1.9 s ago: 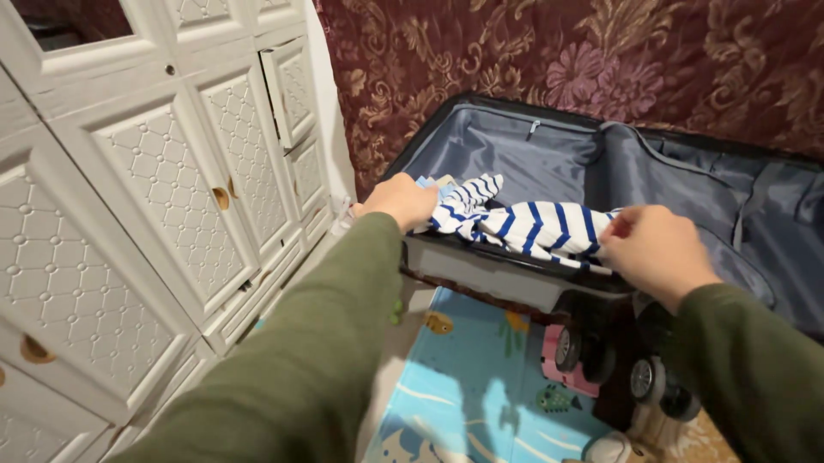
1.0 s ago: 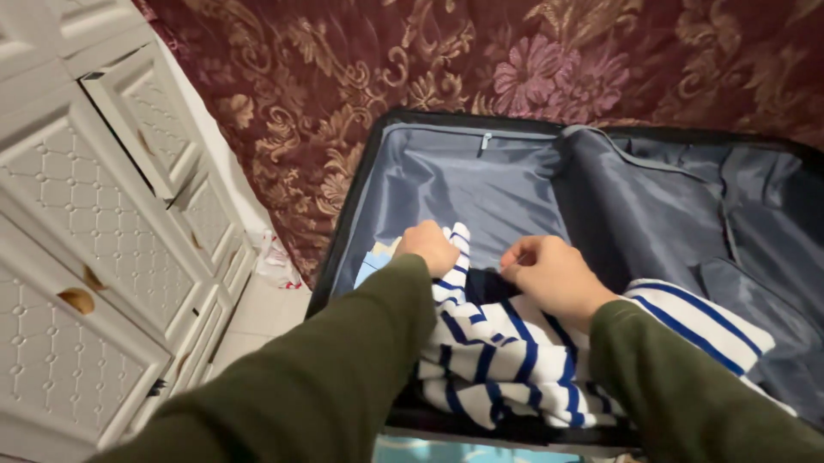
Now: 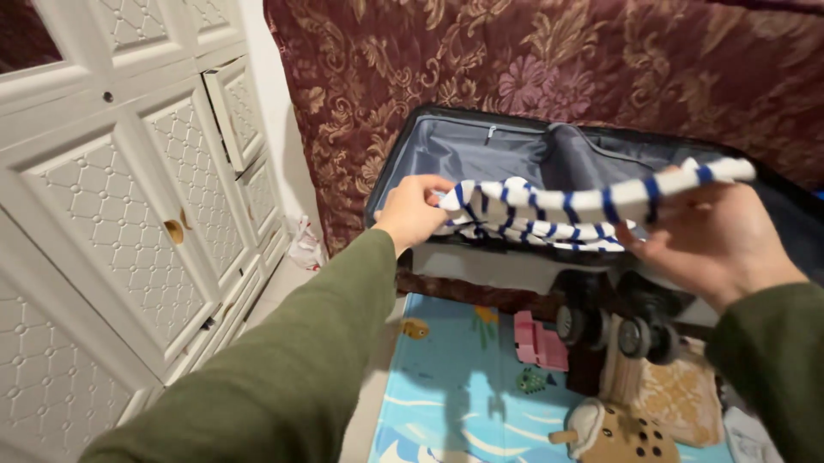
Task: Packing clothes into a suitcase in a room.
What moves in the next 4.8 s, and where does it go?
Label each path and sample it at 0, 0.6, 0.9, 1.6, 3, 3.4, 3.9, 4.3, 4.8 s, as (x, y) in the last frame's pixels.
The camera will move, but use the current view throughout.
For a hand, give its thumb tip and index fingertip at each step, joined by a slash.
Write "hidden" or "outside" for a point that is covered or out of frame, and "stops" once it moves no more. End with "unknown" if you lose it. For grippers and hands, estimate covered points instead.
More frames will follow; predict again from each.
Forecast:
blue and white striped shirt: (554, 212) (531, 276) (551, 239) (556, 236) (505, 221) (516, 211) (487, 240) (459, 276) (394, 248)
left hand: (454, 217)/(452, 190) (471, 289)/(485, 246) (471, 280)/(495, 228) (503, 248)/(501, 244) (523, 178)/(526, 189) (524, 165)/(527, 167) (472, 150)/(458, 124) (452, 191)/(433, 162) (335, 193)/(433, 230)
right hand: (677, 182)/(675, 187) (647, 287)/(636, 287) (633, 220)/(606, 219) (675, 181)/(671, 176) (581, 209)/(572, 246) (565, 178)/(557, 182) (506, 218)/(503, 207) (477, 260)/(483, 250) (432, 284)/(413, 241)

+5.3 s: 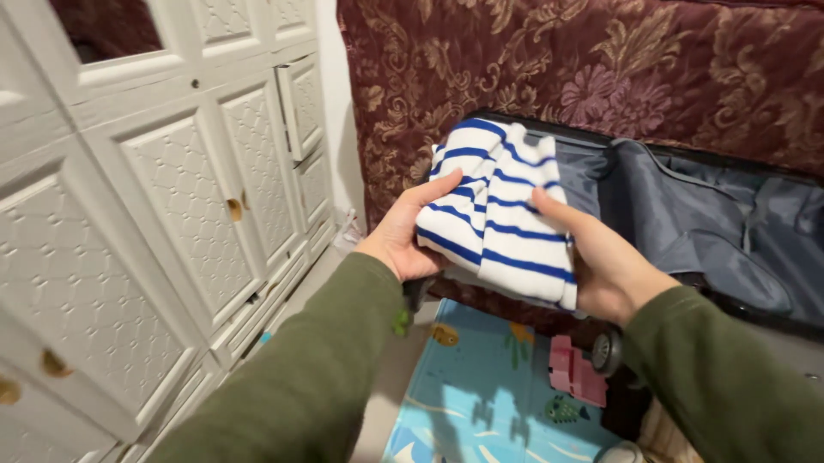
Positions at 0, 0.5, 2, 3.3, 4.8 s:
blue and white striped shirt: (500, 212) (465, 189) (446, 181) (433, 173) (484, 231)
navy garment: (552, 270) (548, 287) (523, 230) (491, 212) (496, 214)
small white shirt: (616, 260) (616, 260) (508, 255) (505, 187) (513, 228)
left hand: (459, 179)/(486, 183) (466, 192)/(477, 201) (447, 193)/(449, 202) (432, 192)/(442, 198) (479, 268)/(477, 272)
right hand: (532, 202)/(509, 215) (554, 239)/(570, 250) (530, 303)/(529, 280) (510, 244)/(520, 218) (522, 233)/(515, 238)

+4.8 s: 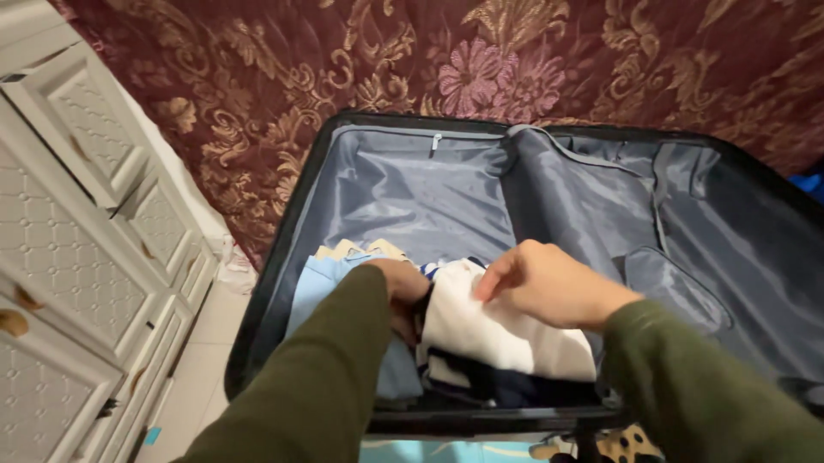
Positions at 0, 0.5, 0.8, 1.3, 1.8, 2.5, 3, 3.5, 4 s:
blue and white striped shirt: (431, 273) (471, 281) (471, 281) (471, 281) (471, 281) hidden hidden hidden hidden
small white shirt: (496, 327) (480, 319) (498, 343) (469, 344) (528, 375) (528, 375) (528, 375) hidden hidden
left hand: (426, 294)/(423, 296) (473, 269)/(457, 295) (477, 323)/(463, 321) (464, 280)/(453, 260) (463, 273)/(463, 277) (551, 266)/(532, 244) outside unknown
right hand: (496, 299)/(484, 301) (524, 374)/(500, 307) (543, 378)/(511, 337) (474, 405)/(490, 308) (445, 431)/(454, 282) outside/(561, 343) outside unknown

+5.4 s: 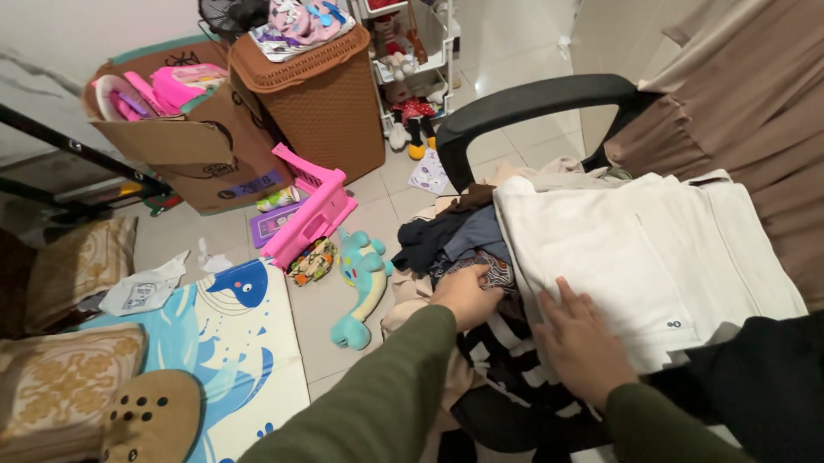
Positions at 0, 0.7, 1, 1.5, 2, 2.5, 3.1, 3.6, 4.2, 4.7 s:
black garment with cartoon print: (427, 238) (449, 218) (442, 203) (443, 204) (434, 165) (652, 148) (812, 293) (473, 211) outside hidden
brown ribbed garment: (471, 198) (471, 198) (471, 198) (472, 185) (519, 132) (785, 160) outside hidden hidden hidden
left hand: (501, 293)/(487, 266) (450, 241)/(440, 216) (452, 235)/(437, 201) (432, 207)/(432, 200) (408, 151)/(421, 162) (602, 126)/(626, 137) (715, 221)/(755, 225) (350, 190)/(409, 205) outside unknown
right hand: (540, 327)/(541, 290) (487, 243)/(487, 231) (457, 212)/(452, 195) (456, 188)/(460, 182) (517, 120)/(513, 111) (811, 166)/outside outside (509, 211)/(501, 185) outside unknown

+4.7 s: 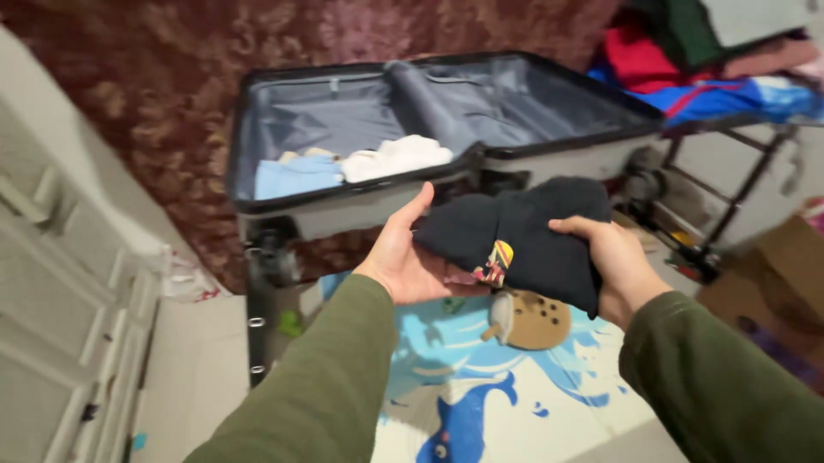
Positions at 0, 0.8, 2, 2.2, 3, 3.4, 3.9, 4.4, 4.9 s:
black garment with cartoon print: (521, 242) (372, 151) (355, 153) (360, 154) (389, 116) stops
left hand: (421, 180)/(485, 214) (331, 127)/(337, 139) (343, 151)/(315, 154) (345, 150)/(328, 148) (450, 117)/(439, 99) (691, 272)/(686, 242) outside outside outside
right hand: (557, 223)/(551, 217) (398, 131)/(405, 108) (374, 160)/(354, 148) (378, 166)/(355, 152) (474, 159)/(485, 127) (701, 311)/(751, 286) outside outside outside

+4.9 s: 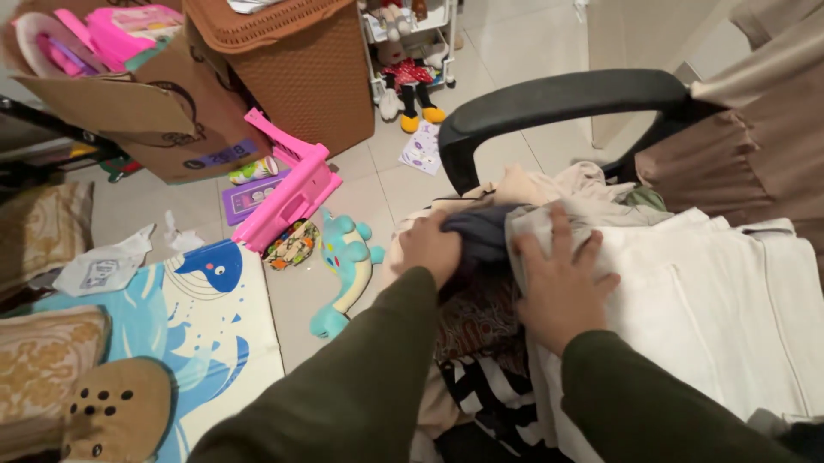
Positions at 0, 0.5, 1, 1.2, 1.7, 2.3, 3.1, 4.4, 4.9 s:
gray-blue shorts: (479, 238) (393, 208) outside outside outside outside hidden hidden hidden
left hand: (454, 239)/(453, 220) (284, 233)/(306, 217) outside outside outside unknown
right hand: (521, 305)/(520, 245) (508, 314)/(512, 236) outside/(338, 418) outside/(329, 437) outside unknown

